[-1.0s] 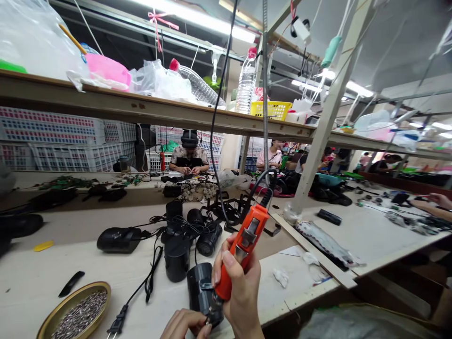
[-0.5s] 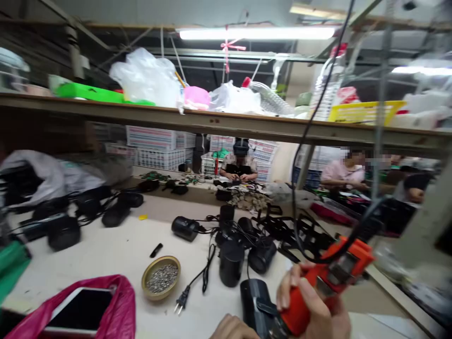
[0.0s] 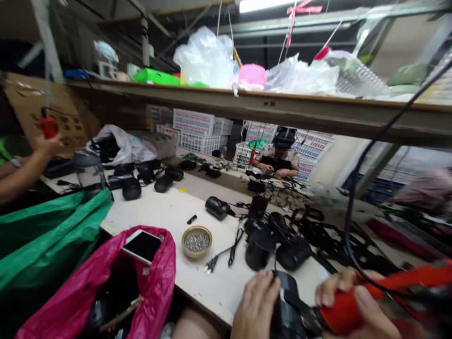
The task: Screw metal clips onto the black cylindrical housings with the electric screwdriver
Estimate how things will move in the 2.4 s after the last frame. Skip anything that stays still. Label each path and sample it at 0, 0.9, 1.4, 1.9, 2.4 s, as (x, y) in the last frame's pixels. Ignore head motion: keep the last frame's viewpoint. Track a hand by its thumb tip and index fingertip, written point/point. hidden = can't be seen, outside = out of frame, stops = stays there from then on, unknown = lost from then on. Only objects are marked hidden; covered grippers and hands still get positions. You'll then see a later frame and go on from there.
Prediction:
orange electric screwdriver: (385, 297) (417, 283) (386, 274) (382, 272) (399, 283)
left hand: outside/(276, 282) outside/(294, 295) outside/(291, 299) outside/(293, 301) (278, 309)/(288, 295)
right hand: (349, 278)/(365, 274) (367, 260)/(380, 265) (345, 255)/(353, 258) (335, 254)/(348, 258) (342, 267)/(357, 265)

